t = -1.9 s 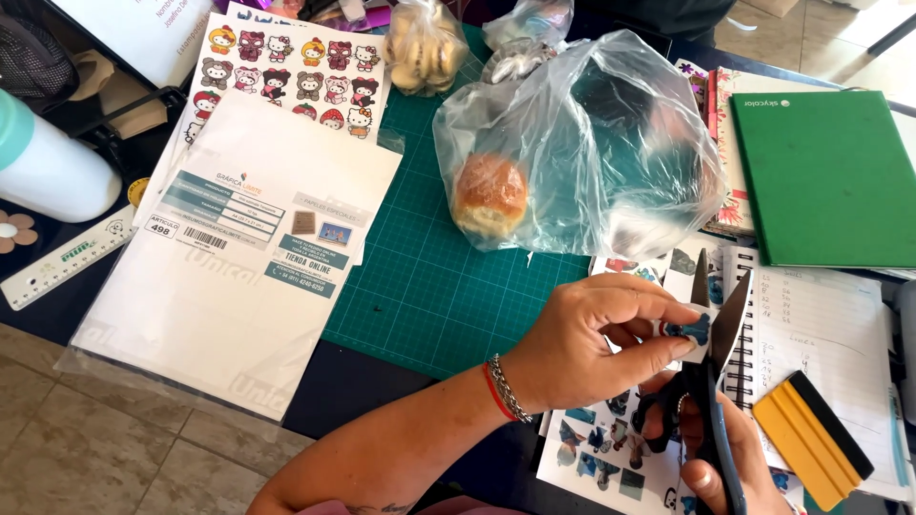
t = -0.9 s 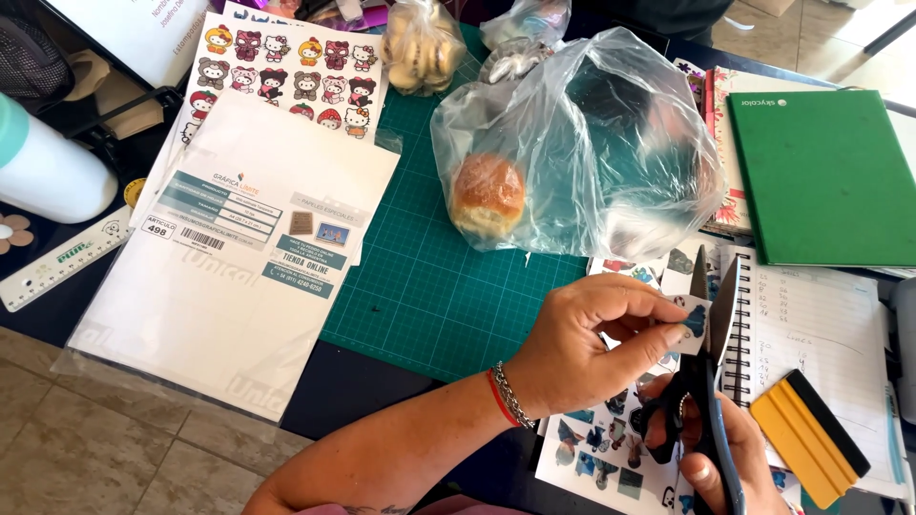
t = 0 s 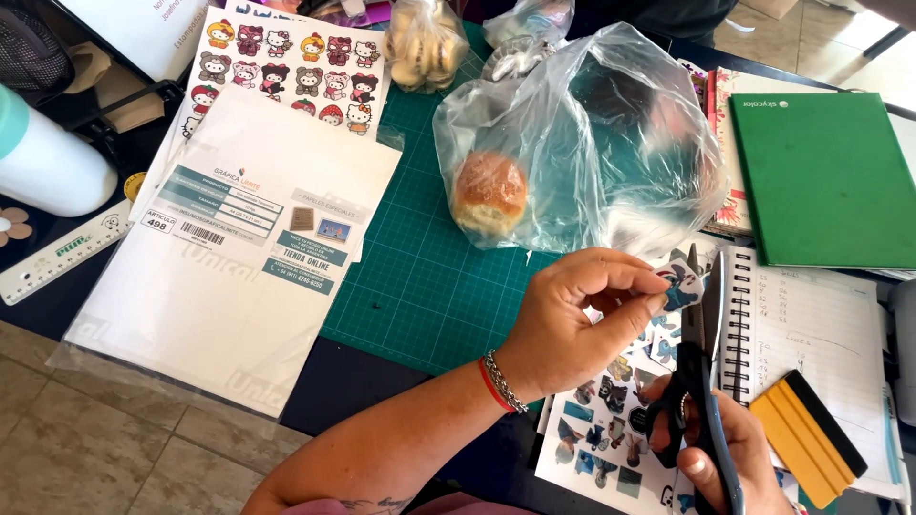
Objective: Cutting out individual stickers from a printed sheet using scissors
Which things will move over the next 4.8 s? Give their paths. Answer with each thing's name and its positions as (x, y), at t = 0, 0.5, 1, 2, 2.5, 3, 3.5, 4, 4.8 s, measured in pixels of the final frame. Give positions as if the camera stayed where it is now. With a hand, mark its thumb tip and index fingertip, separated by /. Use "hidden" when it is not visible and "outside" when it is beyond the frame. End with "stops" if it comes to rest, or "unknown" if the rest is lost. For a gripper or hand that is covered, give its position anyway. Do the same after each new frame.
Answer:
black-handled scissors: (696, 362) (695, 364) (687, 365) (664, 371) (670, 373) (699, 374) (706, 373) (703, 372) (700, 366)
small blue Stitch sticker: (680, 286) (679, 301) (666, 296) (651, 292) (654, 297) (681, 311) (691, 320) (694, 319) (682, 308)
left hand: (659, 302)/(663, 292) (675, 326)/(677, 301) (661, 316)/(666, 271) (647, 298)/(660, 254) (656, 307)/(664, 269) (662, 316)/(650, 305) (673, 335)/(671, 309) (676, 342)/(664, 317) (663, 316)/(666, 295)
right hand: (688, 455)/(652, 393) (690, 459)/(649, 392) (685, 457)/(647, 395) (675, 467)/(631, 402) (678, 467)/(637, 403) (704, 474)/(650, 394) (700, 468)/(653, 399) (692, 461)/(654, 396) (687, 456)/(665, 419)

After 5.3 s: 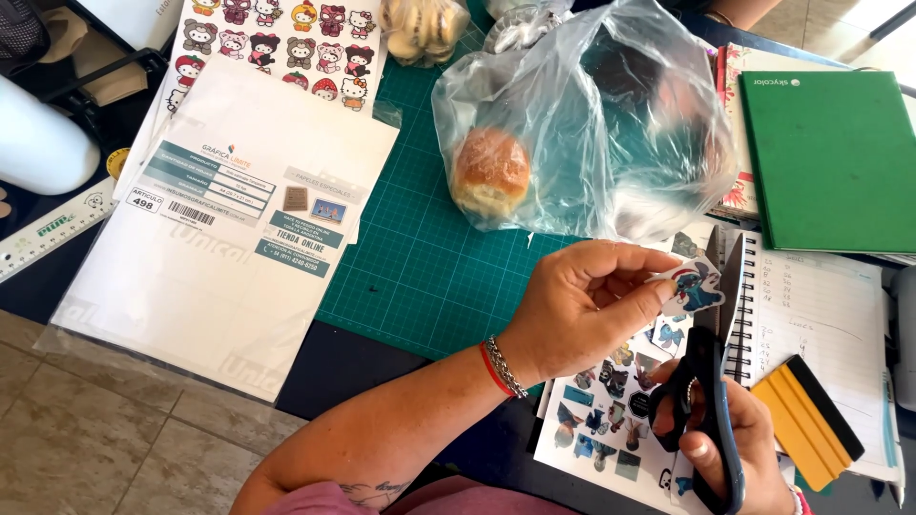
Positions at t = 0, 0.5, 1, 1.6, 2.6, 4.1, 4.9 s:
left hand: (669, 293)/(679, 270) (656, 275)/(669, 255) (675, 289)/(681, 264) (695, 314)/(694, 279) (699, 319)/(697, 291) (675, 298)/(682, 245) (683, 307)/(690, 254)
right hand: (688, 439)/(672, 412) (687, 437)/(659, 398) (683, 432)/(646, 362) (685, 443)/(645, 357) (687, 440)/(652, 363) stops

